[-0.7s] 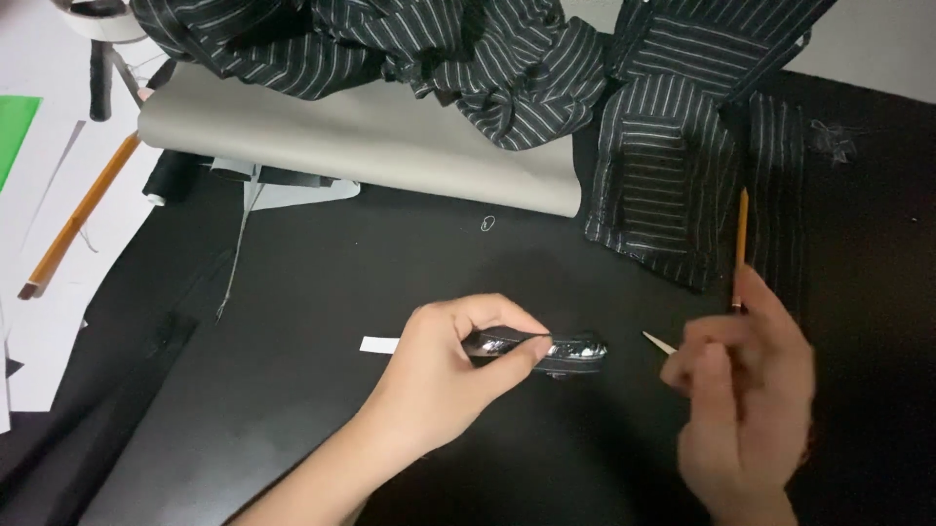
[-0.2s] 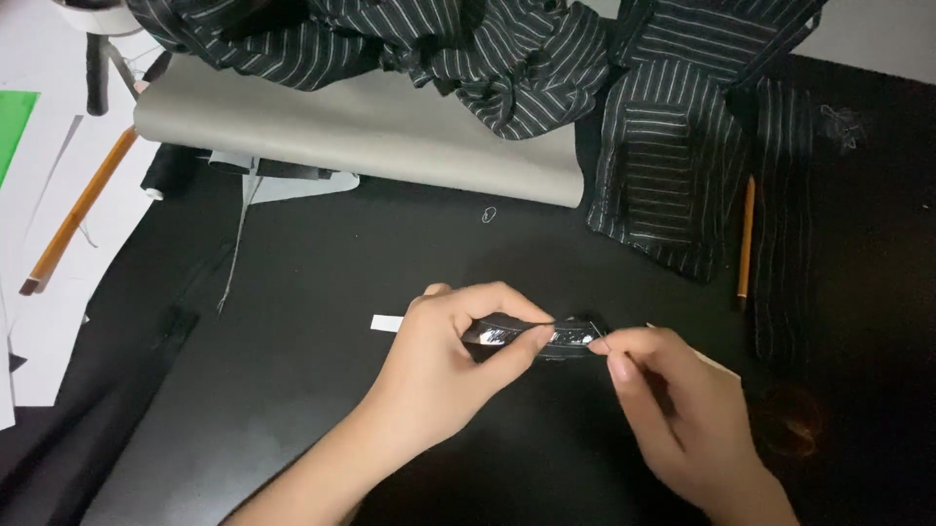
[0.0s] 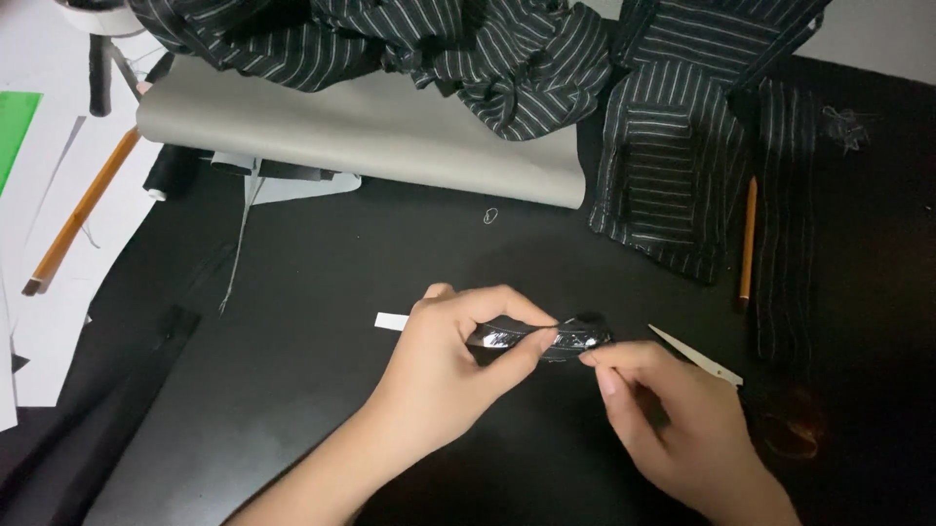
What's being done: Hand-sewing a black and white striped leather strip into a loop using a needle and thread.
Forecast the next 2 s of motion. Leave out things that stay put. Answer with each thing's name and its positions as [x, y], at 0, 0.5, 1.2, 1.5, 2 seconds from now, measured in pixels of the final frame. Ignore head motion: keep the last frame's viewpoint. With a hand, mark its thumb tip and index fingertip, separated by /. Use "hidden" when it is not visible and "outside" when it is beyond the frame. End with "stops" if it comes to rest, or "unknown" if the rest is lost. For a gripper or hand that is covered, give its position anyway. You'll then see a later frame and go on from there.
black striped strip with white end: [503, 338] [510, 350] [478, 318] [514, 324] [510, 337]
sewing needle with thread: [586, 352] [581, 343] [569, 324] [574, 329] [589, 339]
left hand: [553, 338]/[558, 342] [561, 346]/[560, 345] [529, 317]/[548, 332] [554, 328]/[558, 355] [546, 339]/[566, 341]
right hand: [607, 379]/[586, 363] [599, 379]/[584, 362] [608, 347]/[586, 333] [595, 340]/[592, 331] [607, 347]/[616, 331]

